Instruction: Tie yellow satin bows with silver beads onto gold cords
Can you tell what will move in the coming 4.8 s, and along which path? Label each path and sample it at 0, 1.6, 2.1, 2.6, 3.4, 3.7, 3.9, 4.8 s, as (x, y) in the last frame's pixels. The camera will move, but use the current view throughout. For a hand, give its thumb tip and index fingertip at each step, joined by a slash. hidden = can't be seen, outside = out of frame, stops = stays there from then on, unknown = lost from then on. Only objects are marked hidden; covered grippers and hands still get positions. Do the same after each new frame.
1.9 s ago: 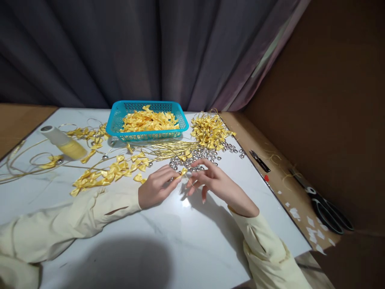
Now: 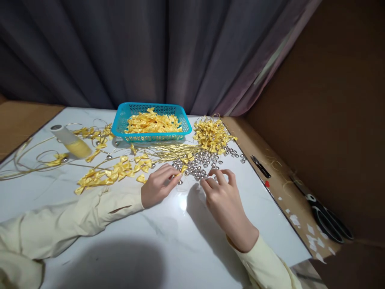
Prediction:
yellow satin bow with silver bead and gold cord: (183, 170) (182, 169) (181, 165) (183, 172) (189, 191) stops
left hand: (180, 175)/(182, 179) (179, 174)/(180, 178) (178, 170)/(177, 175) (182, 172)/(181, 178) (187, 189)/(184, 197) (187, 186)/(184, 194) stops

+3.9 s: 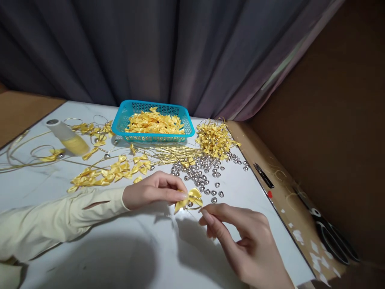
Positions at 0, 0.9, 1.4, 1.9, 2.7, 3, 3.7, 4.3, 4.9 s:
yellow satin bow with silver bead and gold cord: (189, 199) (190, 200) (191, 200) (192, 199) (191, 211) (190, 209) (190, 206) (192, 196) (192, 195)
sewing needle with yellow thread: (199, 209) (202, 209) (204, 206) (204, 212) hidden hidden hidden (207, 207) (205, 204)
left hand: (188, 196)/(184, 204) (188, 196)/(184, 203) (190, 196)/(187, 202) (191, 197)/(188, 205) (187, 209)/(185, 218) (189, 208)/(185, 217) (192, 202)/(186, 211) (192, 192)/(186, 202) (190, 191)/(186, 201)
right hand: (208, 215)/(202, 229) (208, 213)/(202, 232) (211, 212)/(207, 232) (210, 215)/(208, 232) (209, 221)/(199, 228) (210, 215)/(198, 219) (217, 216)/(197, 213) (218, 213)/(208, 216) (213, 211)/(206, 219)

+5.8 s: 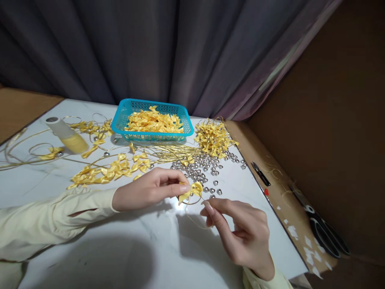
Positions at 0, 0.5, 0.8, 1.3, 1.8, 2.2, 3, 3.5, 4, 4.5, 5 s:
left hand: (190, 188)/(186, 197) (190, 189)/(187, 199) (189, 190)/(187, 199) (189, 188)/(187, 197) (190, 188)/(187, 197) (190, 189)/(186, 199) (190, 189)/(186, 198) (189, 190)/(186, 198) (190, 188)/(187, 198) (191, 188)/(189, 198) (192, 193)/(185, 204)
right hand: (212, 207)/(204, 215) (210, 208)/(202, 214) (208, 207)/(202, 220) (208, 206)/(203, 220) (209, 207)/(202, 221) (208, 205)/(202, 220) (206, 207)/(202, 223) (205, 207)/(202, 224) (204, 204)/(199, 217) (204, 205)/(198, 216) (205, 208)/(200, 219)

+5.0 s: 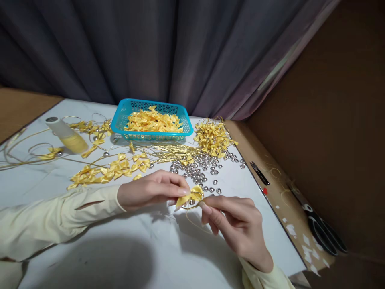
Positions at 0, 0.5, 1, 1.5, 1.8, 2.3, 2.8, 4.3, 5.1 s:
sewing needle with yellow thread: (198, 203) (199, 211) (197, 212) (196, 210) (197, 208) (198, 204) (197, 205) (193, 197) hidden
right hand: (204, 207)/(199, 217) (204, 212)/(203, 231) (199, 215)/(201, 232) (201, 210)/(199, 230) (202, 210)/(201, 227) (202, 205)/(199, 224) (203, 206)/(198, 220) (198, 198)/(196, 213) (185, 200)/(192, 200)

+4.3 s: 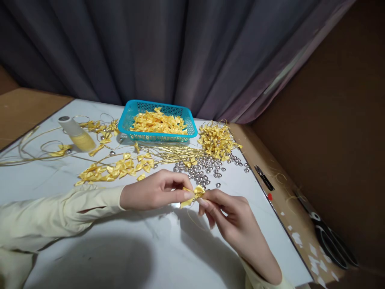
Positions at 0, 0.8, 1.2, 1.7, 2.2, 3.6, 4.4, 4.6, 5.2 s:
yellow satin bow with silver bead and gold cord: (193, 195) (189, 201) (186, 207) (187, 206) (185, 206) (188, 206) (191, 208) (190, 209) (185, 200)
sewing needle with yellow thread: (197, 198) hidden hidden hidden hidden hidden (237, 188) (270, 181) (264, 173)
left hand: (193, 195)/(189, 203) (191, 198)/(184, 206) (193, 209)/(182, 213) (192, 207)/(186, 213) (194, 207)/(184, 212) (190, 205)/(184, 209) (193, 204)/(186, 212) (192, 206)/(184, 211) (187, 200)/(181, 205)
right hand: (202, 200)/(200, 215) (189, 201)/(196, 202) (191, 202)/(196, 214) (196, 197)/(198, 218) (194, 199)/(199, 219) unknown

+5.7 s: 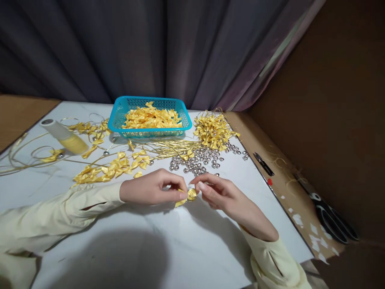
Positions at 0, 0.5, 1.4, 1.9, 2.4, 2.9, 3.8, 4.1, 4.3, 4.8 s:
yellow satin bow with silver bead and gold cord: (187, 196) (188, 196) (189, 194) (186, 196) (187, 197) (187, 194) (188, 193) (188, 194) (187, 192) (180, 182)
left hand: (187, 196)/(181, 204) (189, 196)/(184, 204) (186, 199)/(187, 201) (186, 194)/(187, 205) (187, 195)/(186, 206) (189, 195)/(186, 203) (188, 197)/(187, 203) (189, 195)/(187, 205) (188, 194)/(186, 203) (184, 183)/(179, 190)
right hand: (196, 184)/(190, 187) (189, 194)/(190, 185) (192, 192)/(194, 187) (190, 195)/(190, 194) (190, 194)/(190, 193) (189, 191)/(190, 192) (190, 190)/(191, 191) (191, 190)/(191, 193) (191, 187)/(191, 186) (227, 168)/(228, 153)

